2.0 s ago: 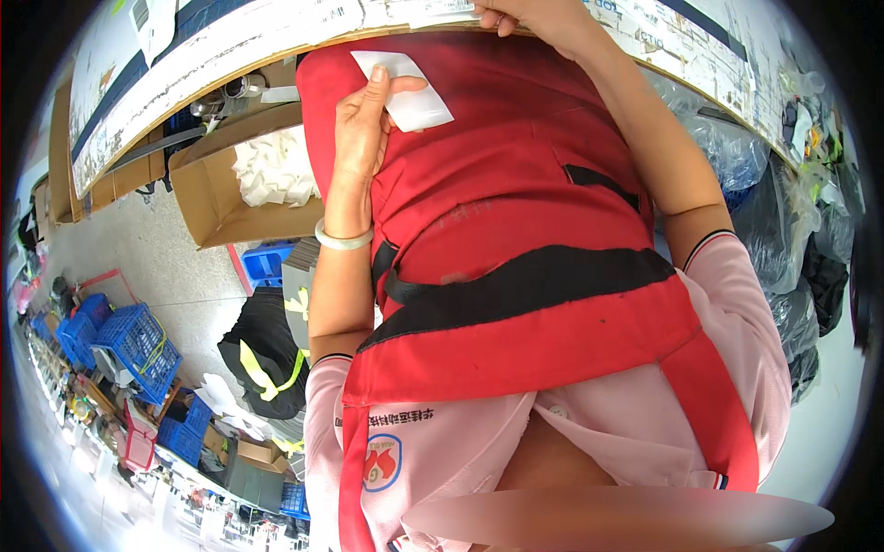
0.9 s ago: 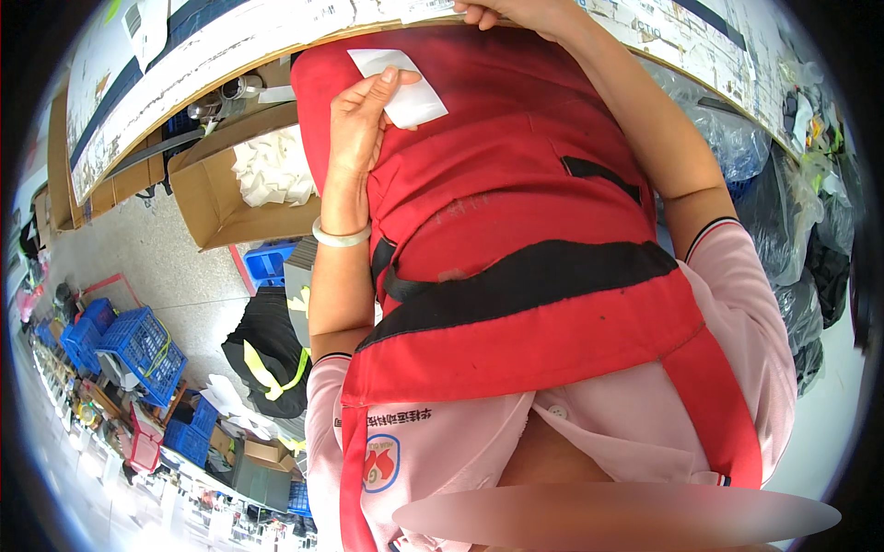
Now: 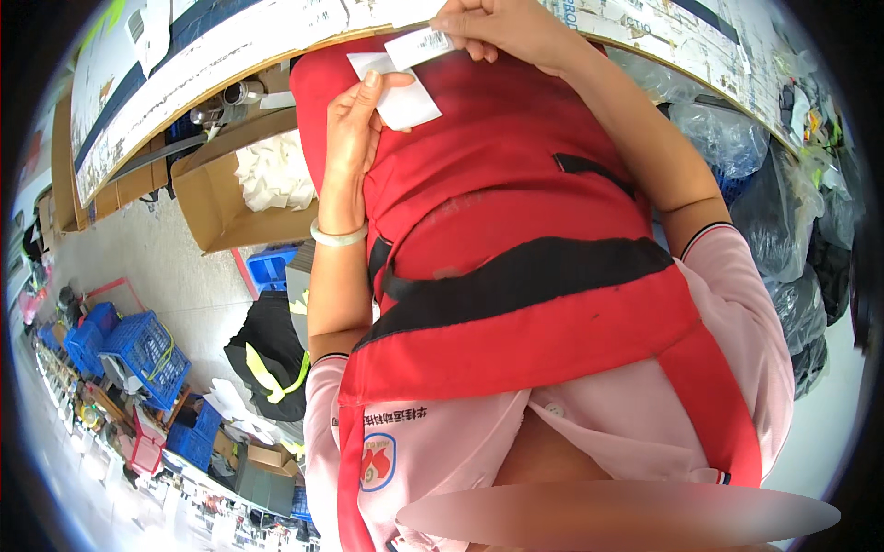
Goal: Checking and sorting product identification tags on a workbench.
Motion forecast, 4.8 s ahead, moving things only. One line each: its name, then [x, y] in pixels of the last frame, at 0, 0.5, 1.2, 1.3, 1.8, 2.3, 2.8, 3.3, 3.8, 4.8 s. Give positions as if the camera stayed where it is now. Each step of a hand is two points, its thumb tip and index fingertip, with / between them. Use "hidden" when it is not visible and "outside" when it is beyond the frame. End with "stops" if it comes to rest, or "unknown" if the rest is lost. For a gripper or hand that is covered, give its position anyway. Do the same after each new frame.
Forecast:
blank white label backing strip: [396, 91] [394, 92] [284, 163] [265, 174] [244, 178] hidden hidden hidden hidden hidden
white barcode sticker strip: hidden hidden outside outside outside outside [345, 19] [386, 93] [393, 112] [407, 120]
small white product tag: [421, 47] [418, 66] outside hidden hidden hidden hidden hidden hidden hidden
left hand: [387, 78]/[407, 82] [396, 85]/[403, 83] [281, 153]/[277, 129] [264, 168]/[261, 150] [255, 171]/[251, 167] outside [336, 41]/[310, 21] [380, 65]/[385, 55] [393, 76]/[397, 63] [413, 91]/[412, 83]
right hand: [441, 19]/[447, 36] [442, 50]/[435, 41] outside [657, 1]/outside [423, 53]/[408, 30] [425, 66]/[414, 56] [389, 11]/outside [407, 48]/[402, 53] [418, 77]/[412, 90] [436, 63]/[431, 75]

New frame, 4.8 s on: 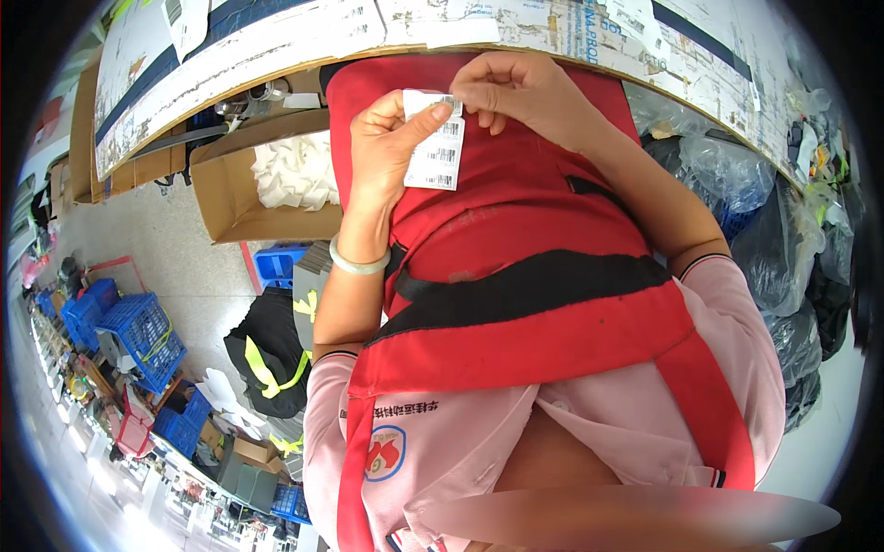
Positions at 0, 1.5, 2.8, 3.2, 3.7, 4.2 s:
left hand: [441, 110]/[441, 102] [423, 106]/[429, 104] stops
right hand: [466, 87]/[459, 96] [450, 44]/outside [489, 46]/outside [490, 47]/outside [492, 51]/[482, 3] [471, 27]/outside

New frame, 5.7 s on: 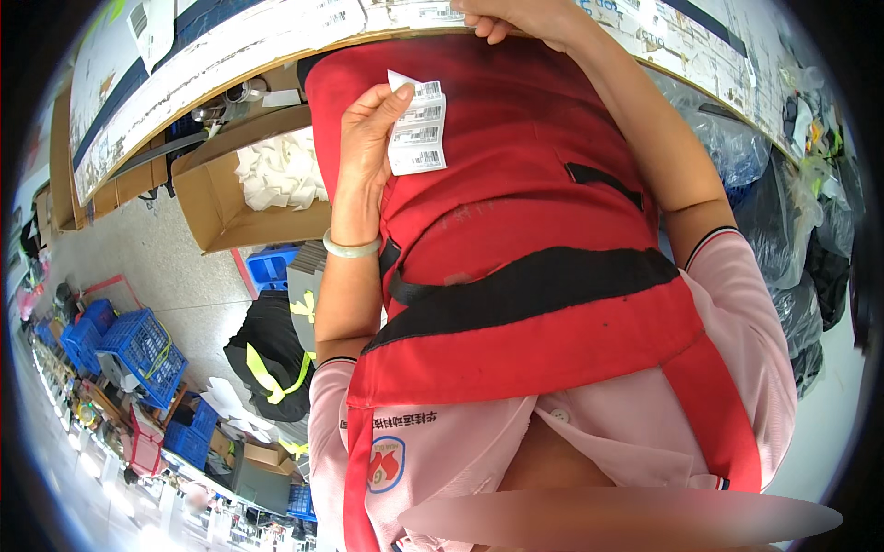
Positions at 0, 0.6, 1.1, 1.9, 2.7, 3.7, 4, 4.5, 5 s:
white barcode sticker strip: [417, 124] [416, 124] [408, 125] [428, 127] [430, 138] [430, 138] [431, 136] [415, 140] [428, 132]
small white product tag: [431, 14] [429, 15] [628, 0] hidden hidden hidden hidden hidden hidden
small white product tag: hidden hidden hidden [443, 13] [443, 13] [430, 14] [452, 7] [631, 13] hidden
left hand: [404, 91]/[411, 90] [403, 91]/[410, 91] [400, 91]/[406, 89] [416, 95]/[418, 89] [396, 79]/[410, 85] [396, 79]/[408, 83] [397, 77]/[410, 81] [381, 80]/[396, 83] [370, 73]/[390, 74]
right hand: [464, 3]/[467, 11] [456, 4]/[466, 15] outside/[642, 3] [447, 85]/[447, 89] outside/[464, 8] [456, 1]/[461, 13] outside/[477, 4] [627, 5]/[646, 23] [442, 100]/[454, 110]

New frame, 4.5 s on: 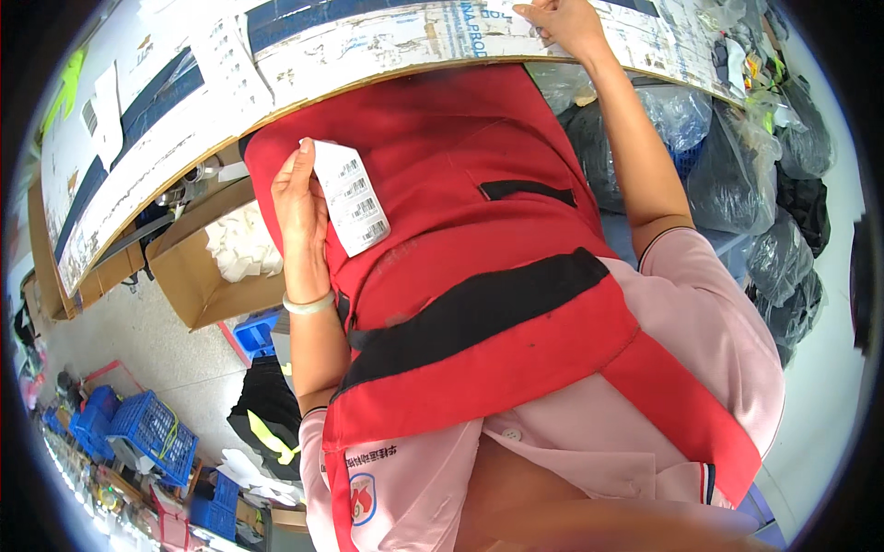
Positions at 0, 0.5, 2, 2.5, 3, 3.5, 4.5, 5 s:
white barcode sticker strip: [347, 195] [350, 187] [358, 173] [358, 173] [357, 172] [358, 172] [349, 178] [338, 155]
small white product tag: hidden [336, 73] [336, 73] [336, 73] [336, 73] [335, 75] [527, 18] hidden
left hand: [305, 145]/[319, 145] [289, 144]/[308, 140] [313, 137]/[350, 143] unknown
right hand: [521, 6]/[544, 18] [353, 155]/[370, 160] [343, 51]/[353, 60] [349, 50]/[360, 58] [347, 51]/[360, 58] [348, 50]/[359, 58] [534, 7]/[547, 9] [359, 157]/[366, 159]

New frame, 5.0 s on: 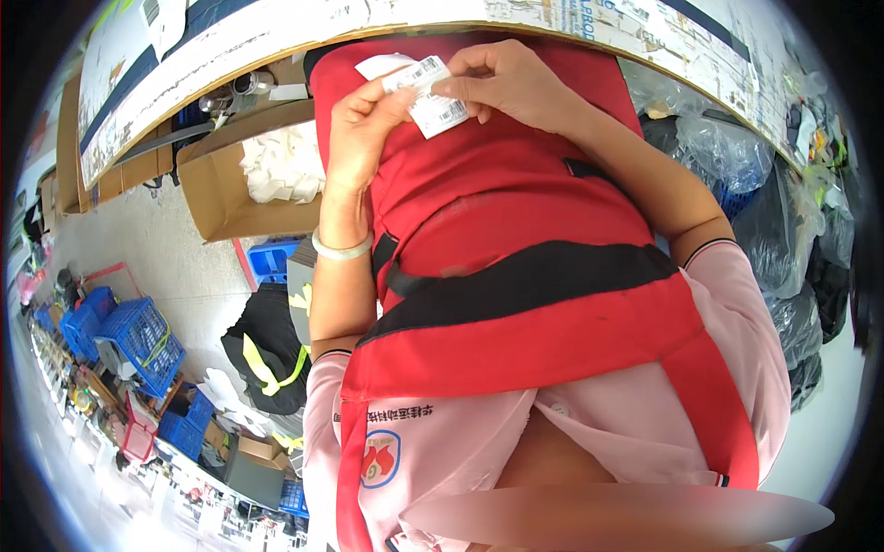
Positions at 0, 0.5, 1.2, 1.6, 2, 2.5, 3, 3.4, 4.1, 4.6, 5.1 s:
white barcode sticker strip: [420, 90] [429, 92] [426, 112] stops
small white product tag: [450, 11] [450, 11] [450, 11] [450, 11] [425, 9] [438, 2] [650, 19] [519, 5] [411, 13] [451, 12] [482, 13]
left hand: [400, 84]/[414, 71] [396, 85]/[425, 93] [391, 76]/[421, 86] [392, 77]/[420, 85] [393, 79]/[420, 86] [394, 76]/[422, 84] [391, 78]/[411, 80] stops
right hand: [442, 97]/[445, 102] [446, 63]/[444, 60] outside/[462, 5] outside/[462, 7] outside/[462, 9] outside/[470, 7] [645, 13]/[656, 21] [503, 29]/outside [435, 25]/outside [470, 29]/outside [483, 17]/outside

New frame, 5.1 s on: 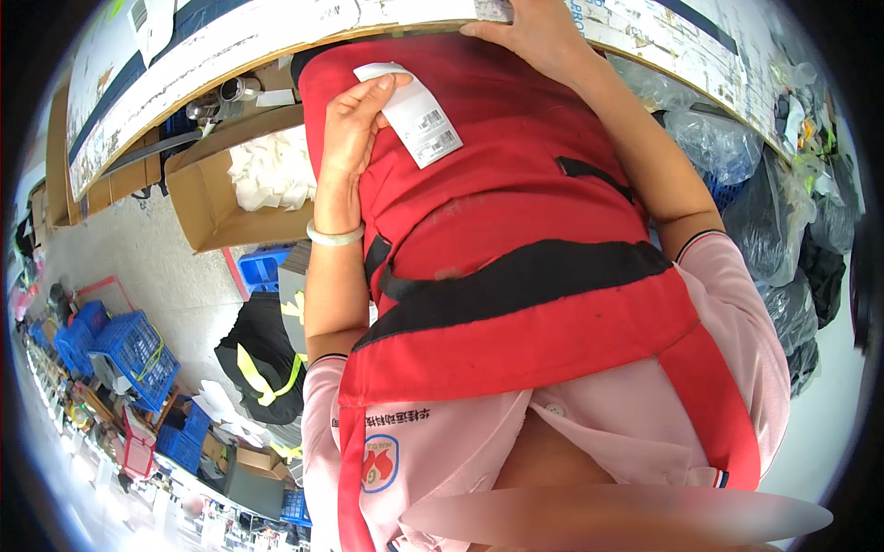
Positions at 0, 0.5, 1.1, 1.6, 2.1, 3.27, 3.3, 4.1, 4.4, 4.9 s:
white barcode sticker strip: [413, 113] [404, 94] [413, 90] [413, 110] [413, 111] [399, 115] [403, 114] [399, 86] [399, 84] [401, 98]
small white product tag: hidden hidden [426, 12] [426, 12] [426, 12] outside [595, 0] hidden hidden hidden
left hand: [388, 82]/[406, 81] [400, 96]/[411, 88] [414, 98]/[418, 100] [379, 73]/[411, 86] [382, 76]/[410, 87] [370, 80]/[400, 86] [368, 80]/[400, 84] [407, 94]/[425, 85] [421, 101]/[427, 99] [381, 76]/[417, 93]
right hand: [476, 16]/outside [428, 98]/[431, 102] [443, 68]/[441, 66] outside/[460, 4] outside/[456, 7] outside outside [445, 101]/[447, 109] [442, 77]/[441, 81] outside/[462, 3]

